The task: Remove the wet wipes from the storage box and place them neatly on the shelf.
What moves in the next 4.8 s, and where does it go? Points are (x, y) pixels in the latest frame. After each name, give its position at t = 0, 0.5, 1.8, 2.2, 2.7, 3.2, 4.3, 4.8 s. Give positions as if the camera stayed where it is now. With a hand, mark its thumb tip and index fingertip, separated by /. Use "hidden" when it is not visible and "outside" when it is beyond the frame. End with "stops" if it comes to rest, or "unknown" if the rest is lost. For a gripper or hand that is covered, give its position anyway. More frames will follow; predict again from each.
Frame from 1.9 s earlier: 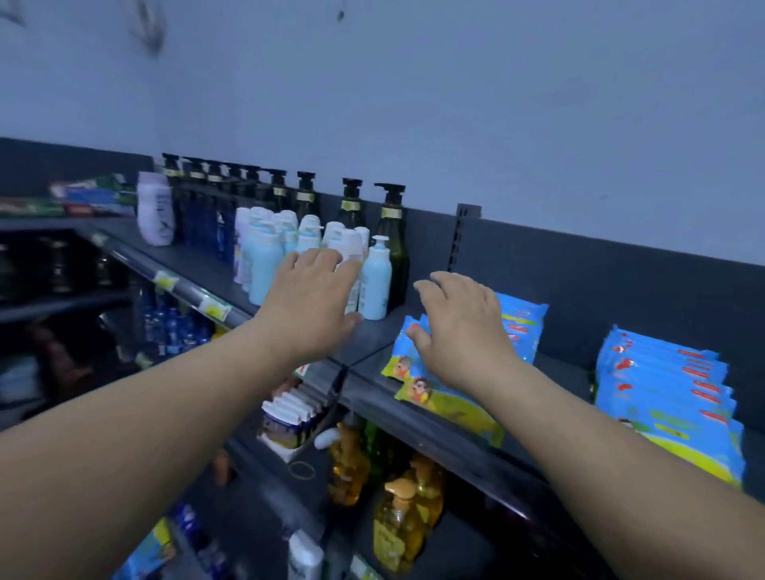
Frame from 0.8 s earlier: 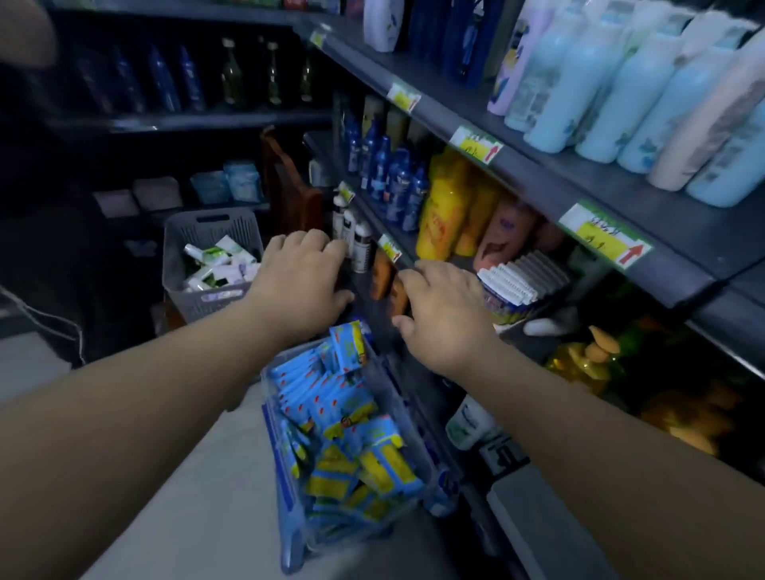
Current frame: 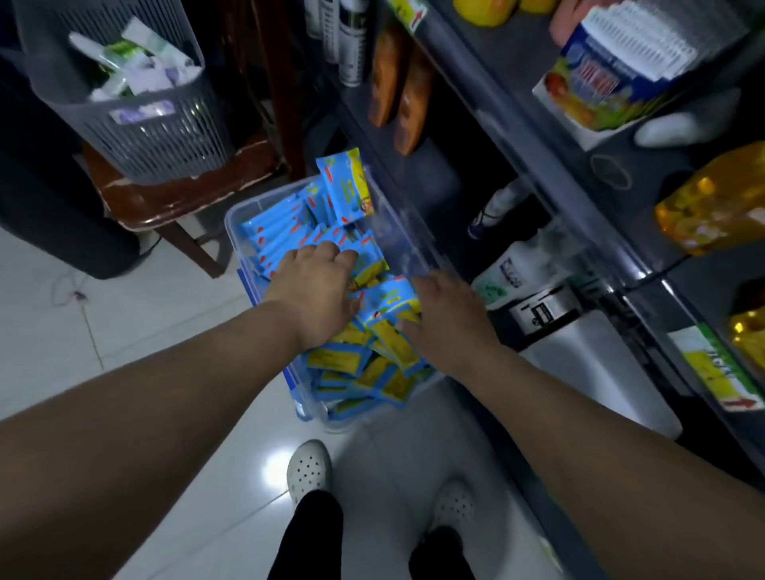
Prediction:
blue and yellow wet wipes pack: hidden (401, 334) (420, 294) (412, 282) (420, 169) hidden hidden hidden
blue and yellow wet wipes pack: hidden (377, 370) (407, 351) (407, 329) (402, 245) hidden hidden hidden
left hand: (363, 297)/(352, 252) (374, 350)/(363, 309) (376, 337)/(402, 318) (378, 313)/(387, 306) (359, 211)/(356, 213) unknown
right hand: (397, 317)/(414, 274) (391, 377)/(406, 338) (436, 307)/(427, 291) (427, 292)/(416, 278) (454, 191)/(435, 175) unknown

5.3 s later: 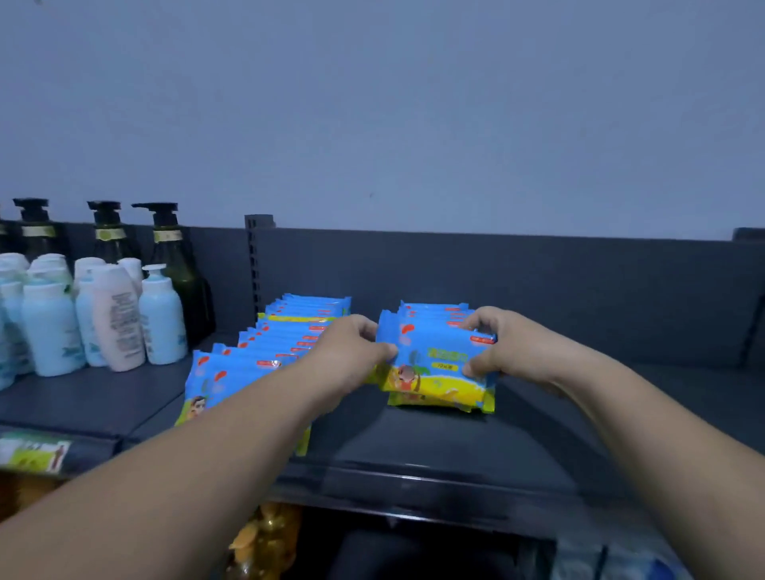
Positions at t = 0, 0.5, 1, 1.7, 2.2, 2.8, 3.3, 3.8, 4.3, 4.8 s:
blue and yellow wet wipes pack: (424, 335) (447, 370) (442, 382) (436, 394) hidden hidden hidden hidden hidden hidden
blue and yellow wet wipes pack: (440, 365) (450, 401) (449, 422) (411, 414) stops
left hand: (395, 348)/(388, 343) (424, 412)/(410, 369) (429, 391)/(402, 345) (161, 386)/(138, 311) outside outside outside outside outside outside
right hand: (462, 378)/(457, 340) (466, 405)/(471, 342) (442, 375)/(462, 329) (200, 391)/(207, 326) outside outside outside outside outside outside

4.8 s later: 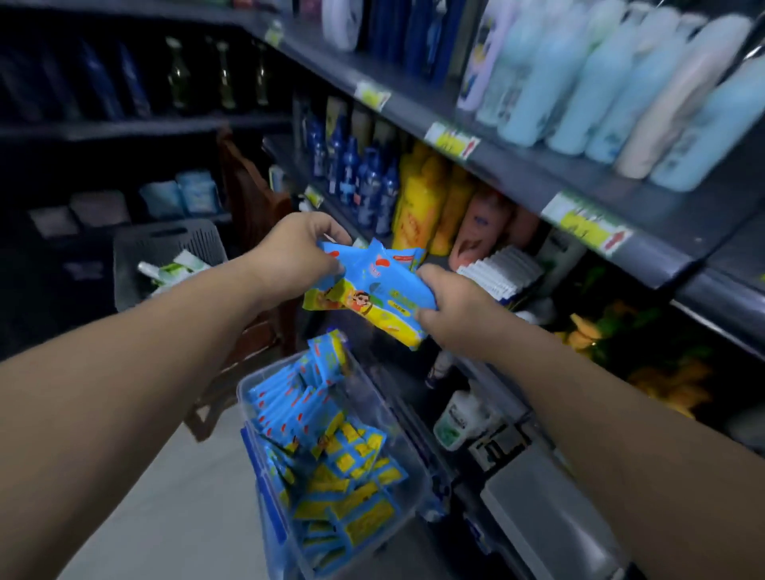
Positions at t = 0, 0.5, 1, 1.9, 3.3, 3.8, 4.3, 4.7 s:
blue and yellow wet wipes pack: (388, 297) (614, 175) outside outside outside hidden hidden hidden
blue and yellow wet wipes pack: (335, 277) (508, 121) outside hidden outside hidden hidden hidden
left hand: (342, 271)/(347, 251) (525, 113)/(534, 72) outside outside outside outside outside (487, 235)/(480, 131)
right hand: (419, 308)/(414, 296) (628, 200)/(660, 171) outside outside outside outside outside (568, 256)/(579, 167)

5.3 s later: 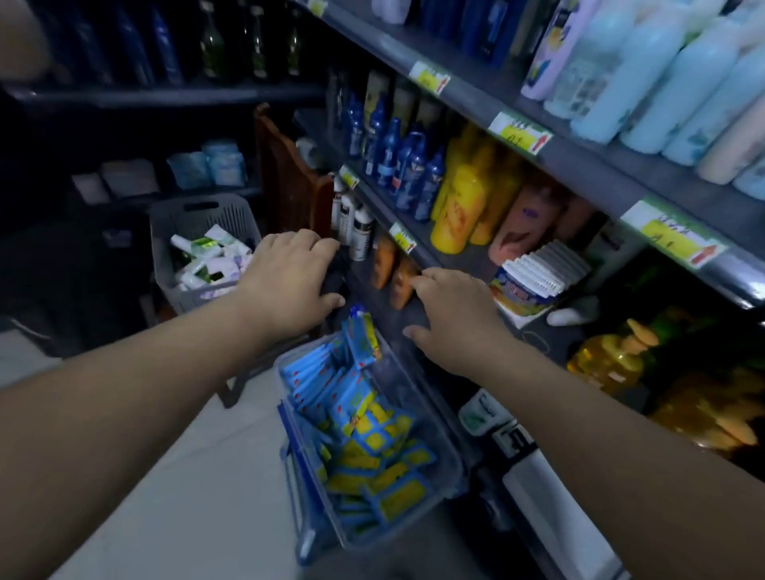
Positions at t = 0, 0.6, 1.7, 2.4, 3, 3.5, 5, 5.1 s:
blue and yellow wet wipes pack: (362, 340) (362, 340) (359, 352) (374, 334) (485, 320) outside outside outside
blue and yellow wet wipes pack: hidden (346, 339) (345, 351) (352, 312) (442, 273) outside outside outside
left hand: (347, 296)/(336, 238) (347, 342)/(334, 314) (340, 353)/(339, 345) (338, 317)/(334, 312) (413, 274)/(403, 266) outside outside outside
right hand: (397, 322)/(409, 275) (381, 342)/(381, 311) (368, 344)/(357, 318) (385, 326)/(391, 322) (514, 322)/(522, 310) outside outside outside

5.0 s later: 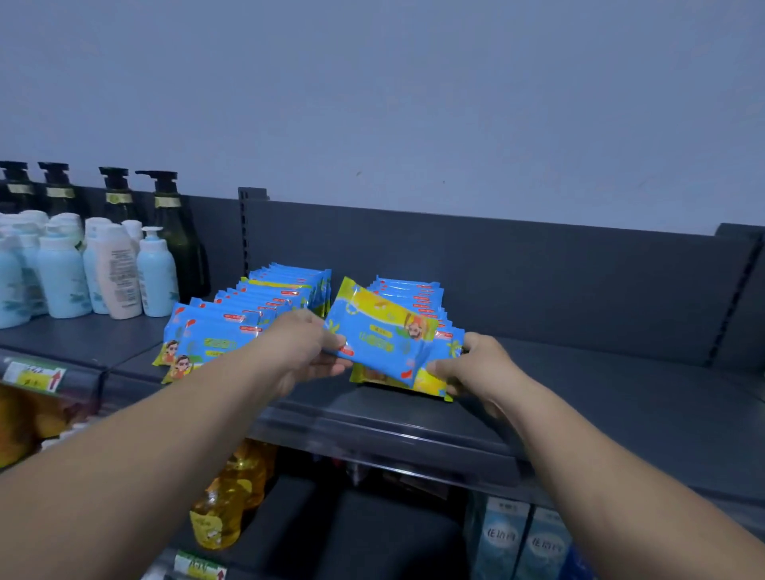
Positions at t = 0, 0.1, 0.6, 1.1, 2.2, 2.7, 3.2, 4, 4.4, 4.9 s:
blue and yellow wet wipes pack: (433, 362) (441, 364) (405, 339) (405, 339) hidden hidden hidden hidden hidden hidden
blue and yellow wet wipes pack: (378, 332) (387, 357) (401, 382) (405, 396) stops
left hand: (342, 344)/(332, 334) (345, 364)/(333, 363) (363, 390)/(344, 381) (364, 346)/(342, 320) outside outside outside outside outside outside
right hand: (430, 373)/(434, 356) (443, 381)/(438, 362) (448, 375)/(443, 369) (450, 336)/(450, 326) outside outside outside outside outside outside

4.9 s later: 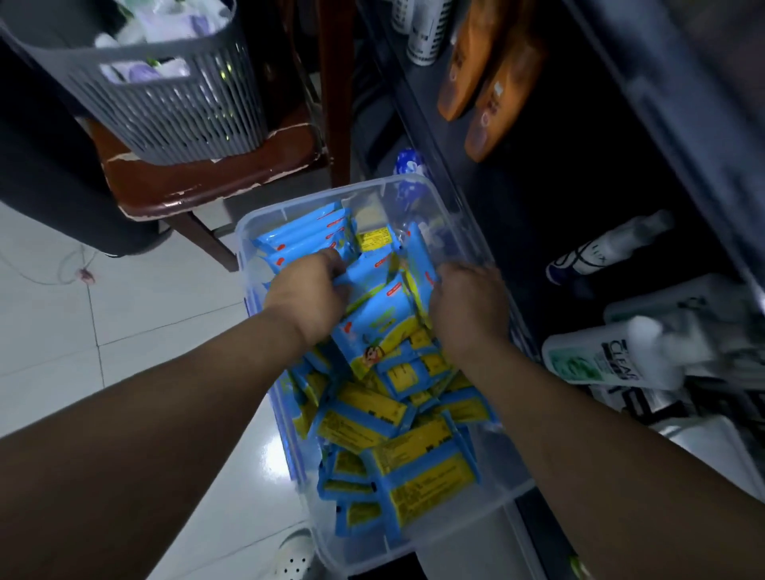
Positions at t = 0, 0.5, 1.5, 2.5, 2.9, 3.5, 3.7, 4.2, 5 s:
blue and yellow wet wipes pack: (420, 270) (476, 235) hidden hidden hidden hidden hidden hidden hidden
blue and yellow wet wipes pack: (365, 277) (346, 256) hidden hidden hidden hidden hidden hidden hidden
left hand: (344, 283)/(344, 271) (319, 229)/(306, 224) unknown
right hand: (442, 282)/(441, 285) (575, 240)/(542, 223) unknown

